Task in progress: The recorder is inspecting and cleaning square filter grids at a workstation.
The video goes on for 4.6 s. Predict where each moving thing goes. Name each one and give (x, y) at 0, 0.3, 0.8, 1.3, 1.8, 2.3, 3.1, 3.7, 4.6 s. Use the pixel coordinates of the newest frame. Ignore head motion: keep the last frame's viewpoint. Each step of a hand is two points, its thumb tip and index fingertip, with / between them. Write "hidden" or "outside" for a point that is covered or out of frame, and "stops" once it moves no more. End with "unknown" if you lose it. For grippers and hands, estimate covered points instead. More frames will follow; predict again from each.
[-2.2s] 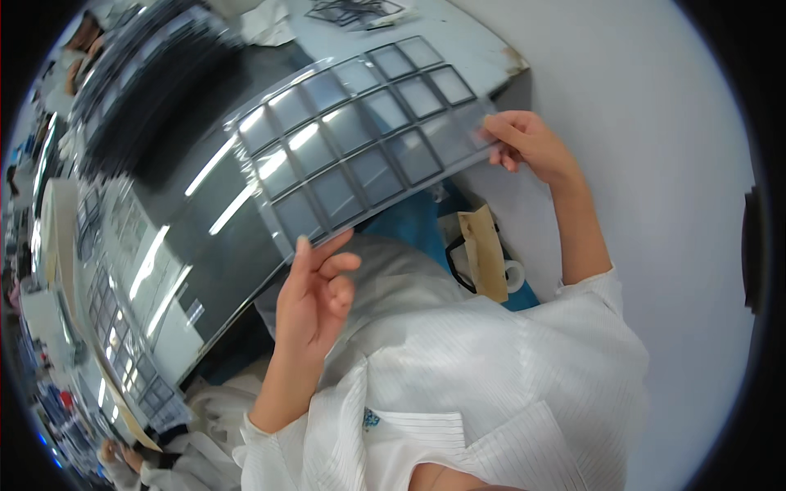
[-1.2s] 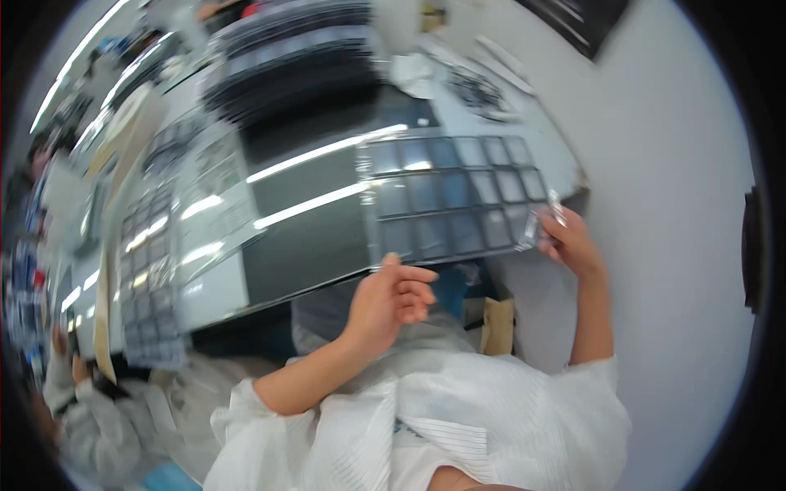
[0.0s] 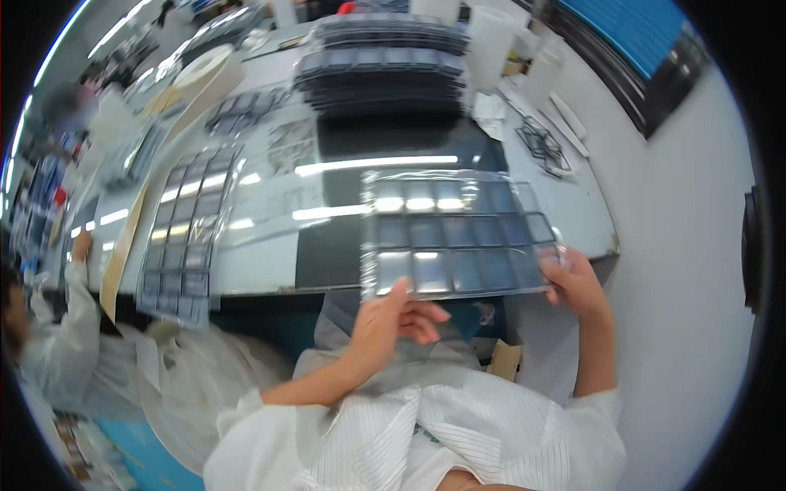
clear sheet of black square frames: (457, 236) (405, 249) (399, 258) (386, 265) (371, 265) (361, 270) (362, 271) (372, 269) (390, 272)
small metal knife: (560, 174) (560, 174) (520, 182) (462, 195) (319, 290) hidden hidden (370, 288) hidden
left hand: (408, 276)/(439, 307) (321, 312)/(354, 317) (305, 294)/(333, 301) (312, 297)/(329, 306) (316, 300)/(335, 302) (316, 299)/(338, 307) (317, 299)/(337, 308) (313, 301)/(330, 307) (304, 300)/(322, 311)
right hand: (544, 264)/(540, 258) (512, 230)/(517, 242) (566, 169)/(563, 166) (476, 207)/(465, 195) (336, 291)/(321, 286) (330, 297)/(312, 290) (342, 290)/(335, 286) (393, 286)/(384, 284) (477, 279)/(472, 275)

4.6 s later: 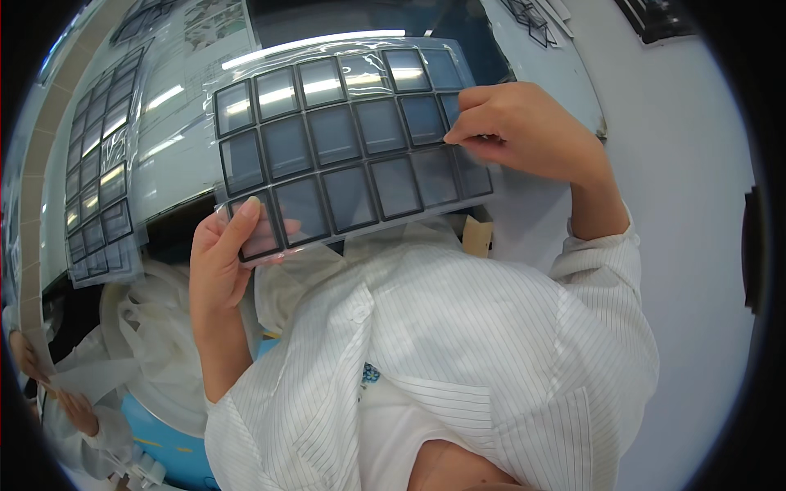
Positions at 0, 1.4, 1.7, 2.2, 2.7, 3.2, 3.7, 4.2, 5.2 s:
clear sheet of black square frames: (354, 141) (354, 123) (351, 126) (351, 121) (337, 158) (329, 171) (307, 176) (298, 190) (304, 179)
small metal knife: hidden (504, 93) (533, 132) (513, 143) (502, 146) (505, 152) (271, 158) (279, 161) (294, 166)
left hand: (246, 201)/(272, 210) (224, 184)/(204, 225) (211, 190)/(229, 210) (225, 179)/(248, 201) (226, 236)/(245, 250) (233, 219)/(214, 164) (239, 218)/(220, 162) (245, 214)/(221, 158) (238, 216)/(220, 161)
right hand: (470, 143)/(463, 138) (488, 121)/(502, 107) (515, 147)/(523, 151) (478, 137)/(481, 166) (473, 153)/(475, 183) (483, 168)/(493, 189) (304, 149)/(271, 142) (249, 187)/(227, 186) (312, 162)/(297, 157)

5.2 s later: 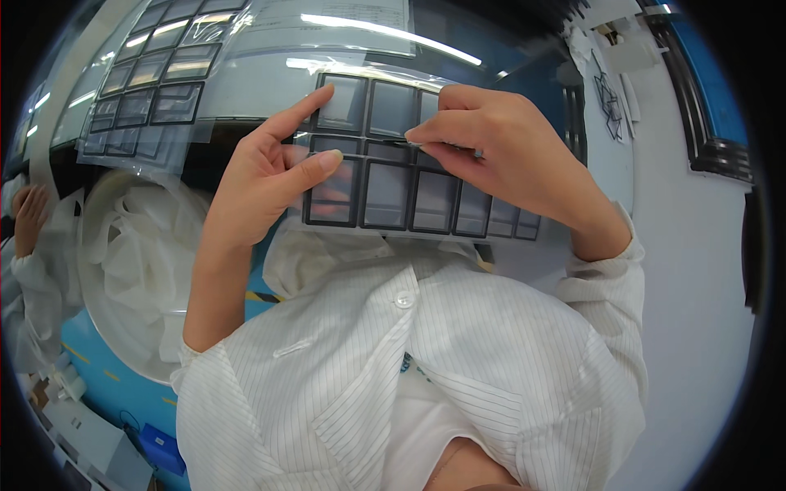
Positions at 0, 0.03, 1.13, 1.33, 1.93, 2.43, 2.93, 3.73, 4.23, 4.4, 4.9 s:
clear sheet of black square frames: (411, 160) (414, 160) (439, 167) (442, 171) (458, 174) (518, 164) (478, 129) outside outside stops
small metal knife: (424, 145) (426, 145) (537, 182) (542, 188) (578, 91) stops
left hand: (333, 163)/(326, 99) (333, 163)/(327, 99) (303, 154)/(299, 92) (310, 154)/(303, 93) (359, 219)/(369, 128) (308, 59)/(325, 25) (333, 130)/(396, 72) outside (459, 56)/(480, 13) (355, 78)/(349, 26) (216, 80)/(188, 49)
right hand: (434, 149)/(424, 138) (438, 150)/(428, 139) (532, 182)/(528, 174) (543, 188)/(537, 181) (583, 170)/(594, 134) (533, 177)/(518, 157) (506, 173)/(492, 123) outside outside (553, 33)/outside (471, 84)/(445, 27)

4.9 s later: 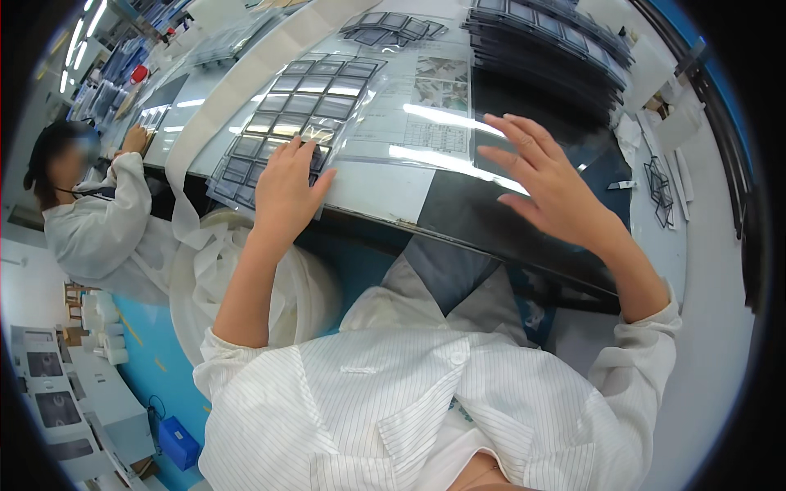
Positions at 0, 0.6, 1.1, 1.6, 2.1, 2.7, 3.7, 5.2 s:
clear sheet of black square frames: (301, 120) (293, 127) (280, 135) (281, 43) (438, 239) (513, 231) (508, 232) (505, 214)
left hand: (328, 173)/(308, 143) (340, 175)/(330, 165) (320, 200)/(321, 186) (218, 89)/(219, 93) (434, 329)/(411, 350) (413, 274)/(406, 276) (421, 181)/(418, 200) (411, 149)/(394, 170)

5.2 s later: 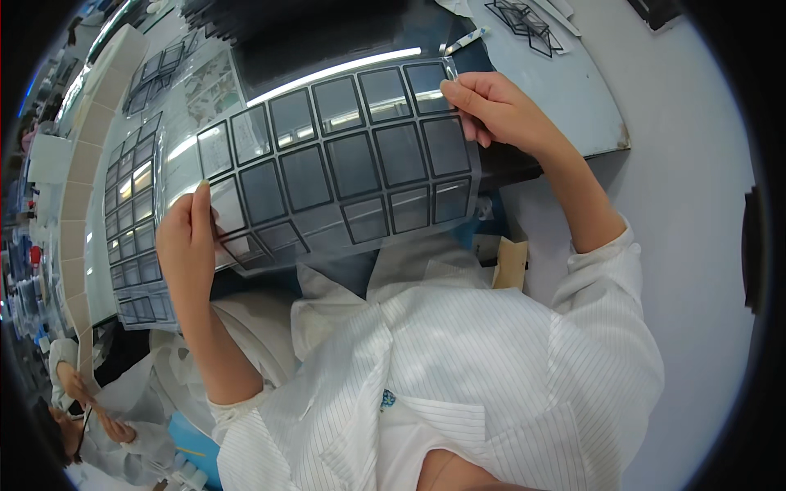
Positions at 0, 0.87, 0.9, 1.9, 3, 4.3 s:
clear sheet of black square frames: (338, 166) (360, 173) (360, 172) (355, 175) (342, 180) (370, 178)
single black square frame: (384, 95) (395, 92) (395, 90) (405, 75) outside (526, 42)
left hand: (202, 184)/(206, 211) (383, 91)/(380, 99) (381, 89)/(380, 97) (373, 82)/(386, 87) (367, 112)/(388, 99) (374, 117)/(396, 98)
right hand: (445, 85)/(462, 117) (443, 76)/(441, 100) (443, 74)/(441, 98) (427, 60)/(440, 83) outside/(493, 0) (457, 63)/(461, 100)

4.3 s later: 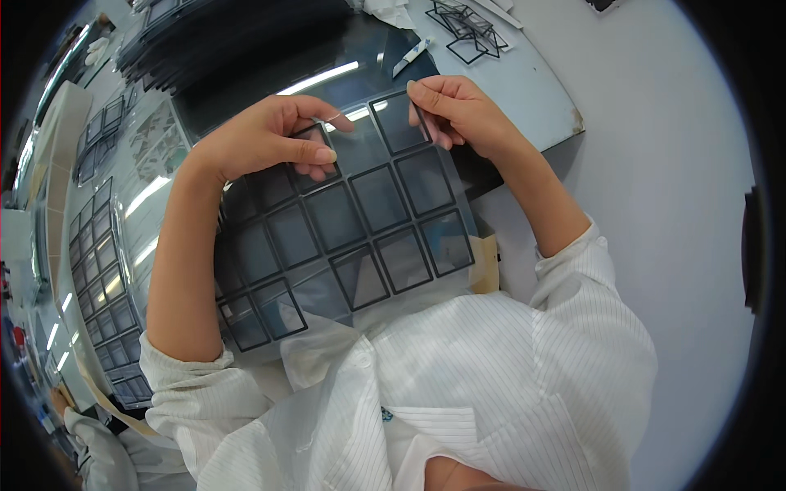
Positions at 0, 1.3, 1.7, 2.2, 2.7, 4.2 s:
clear sheet of black square frames: (338, 221) (319, 227) (330, 235) (335, 240) (331, 234) (328, 231)
left hand: (332, 157)/(350, 131) (224, 336)/(253, 348) (259, 354)/(284, 374) (267, 354)/(291, 382) (244, 349)/(270, 378) (216, 339)/(242, 365)
right hand: (409, 85)/(416, 122) (415, 91)/(423, 122) (430, 82)/(428, 108) (434, 71)/(433, 97) (412, 78)/(417, 104) (413, 75)/(424, 102)

